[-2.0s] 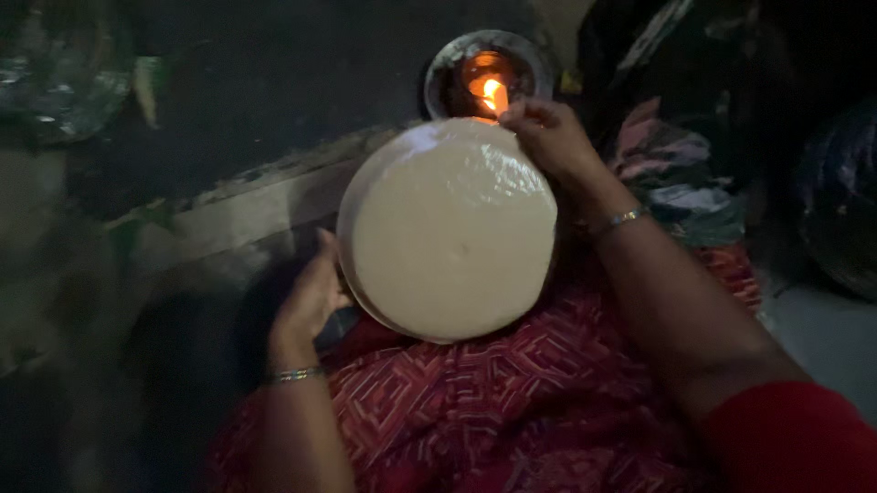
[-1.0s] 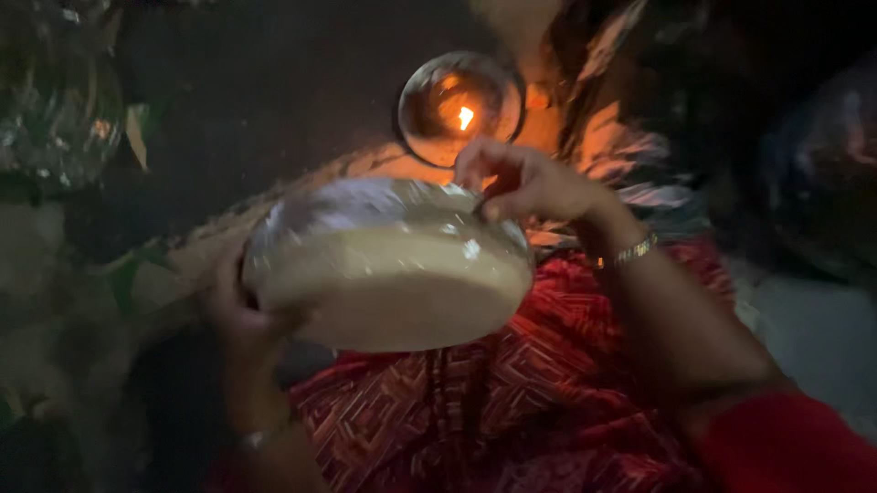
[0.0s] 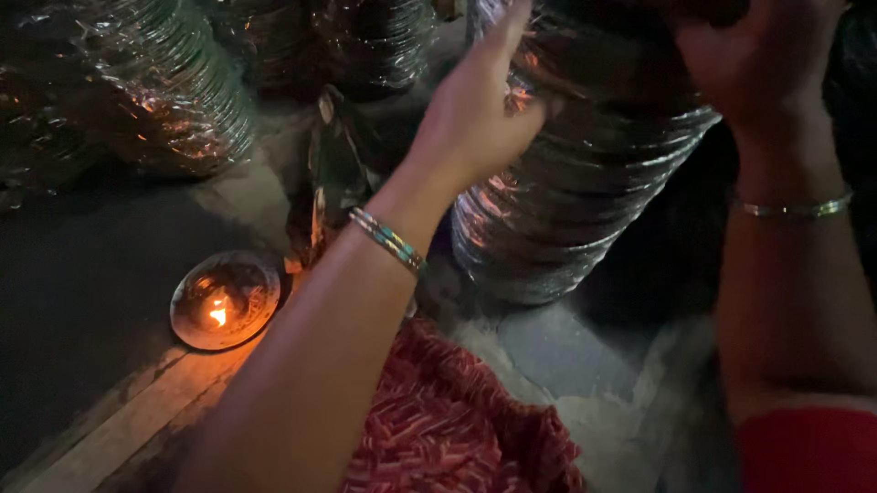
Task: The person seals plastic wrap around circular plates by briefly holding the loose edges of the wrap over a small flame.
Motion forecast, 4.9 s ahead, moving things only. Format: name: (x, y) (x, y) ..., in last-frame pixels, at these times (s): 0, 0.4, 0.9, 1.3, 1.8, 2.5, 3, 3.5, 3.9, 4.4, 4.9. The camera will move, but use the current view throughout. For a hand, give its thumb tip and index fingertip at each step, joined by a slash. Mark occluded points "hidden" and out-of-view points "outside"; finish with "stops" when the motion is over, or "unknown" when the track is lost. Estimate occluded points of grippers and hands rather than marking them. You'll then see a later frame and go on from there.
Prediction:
tall stack of tightly wrapped plate packs: (575, 151) (575, 151) (575, 151) (575, 151) (575, 151) (592, 147) (612, 140) (626, 201) (626, 201) hidden hidden
tall stack of green plates in loose plastic bags: (164, 85) (164, 85) (164, 85) (164, 85) (164, 85) (164, 85) (164, 85) (164, 85) (164, 85) (164, 85) (161, 110)
left hand: (544, 109)/outside (525, 177)/(513, 91) (188, 353)/(151, 301) (169, 423)/(137, 402) (192, 428)/(171, 399) (216, 445)/(204, 419) (176, 448)/(173, 435) (188, 430)/(180, 419) (195, 454)/(142, 424) (193, 467)/(142, 456) (167, 471)/(137, 462)
right hand: (701, 31)/outside (580, 119)/(576, 109) (526, 192)/(518, 176) (499, 241)/(488, 226) (495, 278)/(479, 263) (475, 239)/(480, 230) (478, 181)/(486, 177) (516, 212)/(525, 209) (506, 194)/(516, 191) (210, 106)/(224, 88) (196, 111)/(204, 108)

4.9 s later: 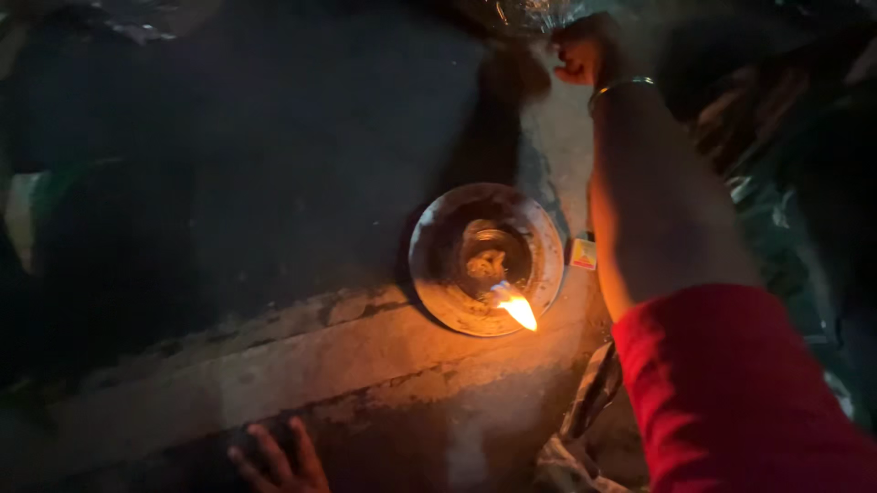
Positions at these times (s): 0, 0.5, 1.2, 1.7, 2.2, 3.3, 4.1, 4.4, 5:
tall stack of green plates in loose plastic bags: (528, 14) (403, 58) (10, 223) hidden outside outside stops
plastic-wrapped pack of green plates with cream underside: hidden hidden hidden outside outside hidden (315, 470) (344, 416) (337, 391)
left hand: (308, 437)/(293, 419) (350, 440)/(325, 397) outside/(237, 472) unknown
right hand: (557, 37)/(563, 36) (341, 63)/(340, 80) (228, 377)/(220, 359) (274, 344)/(266, 322) outside/(167, 408) unknown

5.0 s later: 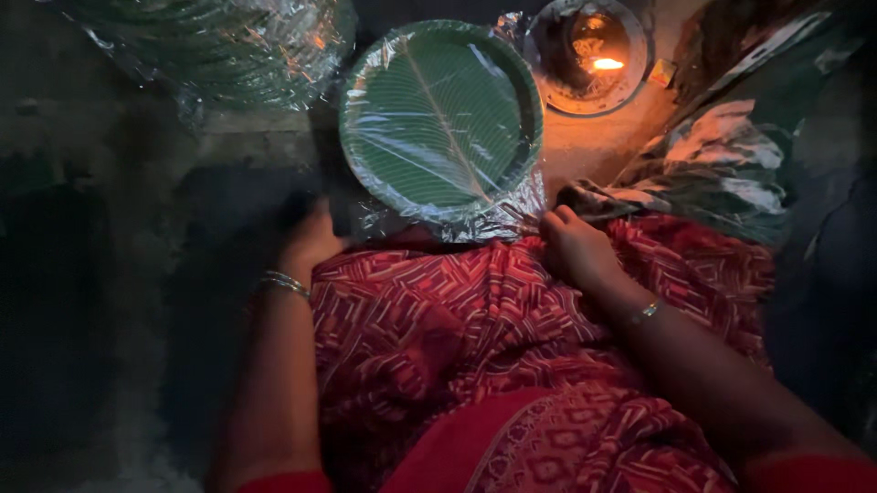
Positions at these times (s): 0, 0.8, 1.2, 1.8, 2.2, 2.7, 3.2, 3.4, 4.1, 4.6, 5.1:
plastic-wrapped pack of green plates with cream underside: (440, 120) (479, 142) (445, 92) (435, 121) (435, 120) (456, 132) (580, 245) outside (482, 187) (467, 186) (476, 196)
left hand: (356, 242)/(324, 199) (236, 105)/(254, 79) (238, 112)/(250, 78) (323, 226)/(316, 216) (386, 185)/(382, 194) (390, 204)/(389, 214) (365, 122)/(358, 116) (353, 94)/(354, 85) (382, 98)/(383, 78) (411, 65)/(405, 71) (437, 64)/(436, 77)
right hand: (544, 243)/(548, 231) (693, 56)/(691, 36) (667, 68)/(685, 66) (579, 203)/(590, 189) (502, 177)/(504, 177) (544, 194)/(538, 178) (627, 128)/(610, 115) (606, 111)/(604, 111) (590, 111)/(583, 117) (574, 111)/(589, 112) (542, 178)/(536, 155)

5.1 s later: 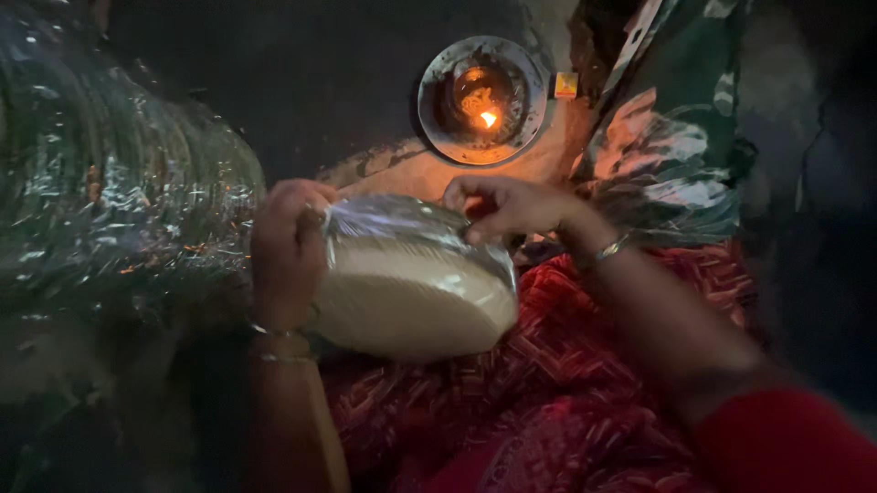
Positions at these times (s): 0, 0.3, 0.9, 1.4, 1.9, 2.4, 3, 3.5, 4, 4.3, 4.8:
plastic-wrapped pack of green plates with cream underside: (411, 278) (424, 293) (438, 238) (407, 261) (367, 232) (375, 229) (292, 116) (440, 243) (445, 242) (419, 278) (426, 287)
left hand: (316, 199)/(325, 204) (363, 207)/(365, 210) (377, 274)/(360, 255) (344, 291)/(297, 250) (348, 312)/(285, 270) (366, 317)/(359, 313) (265, 263)/(256, 250) (325, 211)/(328, 217) (326, 199)/(331, 203) (307, 198)/(317, 196) (328, 196)/(337, 196)
right hand: (463, 235)/(451, 215) (390, 227)/(388, 224) (498, 134)/(492, 137) (485, 204)/(477, 179) (453, 226)/(452, 195) (475, 254)/(468, 249) (465, 169)/(456, 166) (492, 144)/(488, 145) (496, 139)/(512, 133) (468, 208)/(459, 194) (423, 208)/(421, 205)

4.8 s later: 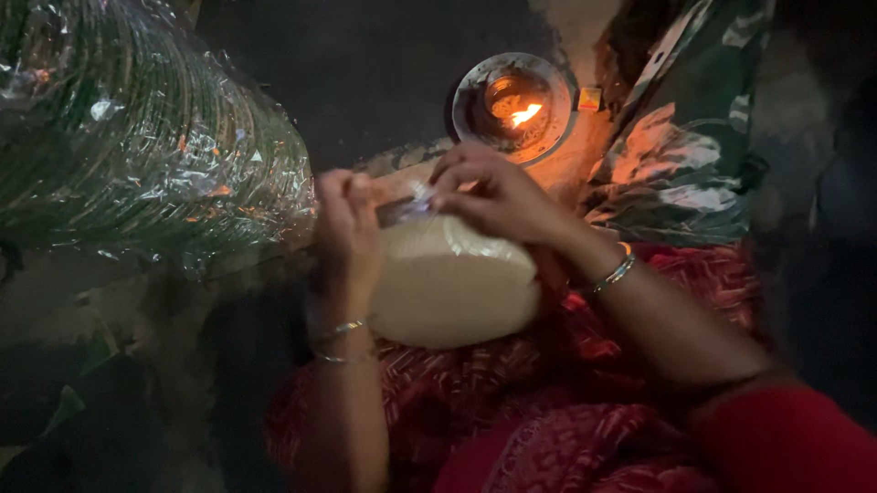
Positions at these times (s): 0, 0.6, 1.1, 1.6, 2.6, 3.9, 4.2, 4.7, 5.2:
plastic-wrapped pack of green plates with cream underside: (445, 271) (456, 223) (488, 247) outside hidden (844, 171) stops
plastic-wrapped pack of green plates with cream underside: hidden hidden hidden hidden outside (353, 273) (371, 209) (371, 232) (373, 226)
left hand: (354, 188)/(362, 190) (378, 249)/(363, 238) (441, 302)/(381, 214) (766, 260)/(783, 179) (99, 168)/outside (143, 268)/(148, 259) (302, 323)/(309, 317) (361, 332)/(323, 313) (342, 341)/(333, 334)
right hand: (444, 203)/(442, 200) (525, 129)/(523, 135) (566, 262)/(544, 202) (805, 237)/(829, 205) (418, 240)/(401, 219) (462, 155)/(453, 148) (491, 243)/(490, 240) (476, 282)/(476, 249) (505, 270)/(509, 266)

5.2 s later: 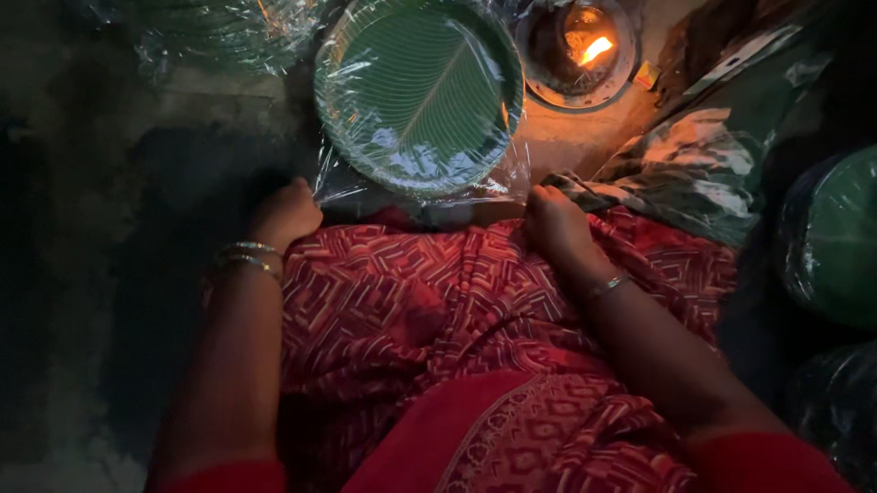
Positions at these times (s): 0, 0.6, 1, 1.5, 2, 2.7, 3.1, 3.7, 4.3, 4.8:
plastic-wrapped pack of green plates with cream underside: (419, 93) (419, 85) (430, 111) (461, 153) outside (454, 152) (457, 145) (485, 148) (478, 149) (478, 138)
left hand: (311, 206)/(301, 194) (368, 125)/(331, 113) (377, 163)/(358, 185) (351, 203)/(344, 197) (298, 40)/(291, 22) outside/(363, 16) (405, 4)/(394, 20) (441, 8)/(446, 11) (341, 50)/(361, 84) (409, 130)/(386, 107)
right hand: (526, 207)/(533, 204) (485, 138)/(504, 140) (517, 164)/(516, 187) (598, 193)/(589, 185) (617, 52)/(612, 41) (583, 78)/(574, 72) (578, 73)/(583, 65) (544, 142)/(536, 121) (554, 62)/(545, 73) (585, 68)/(579, 72)

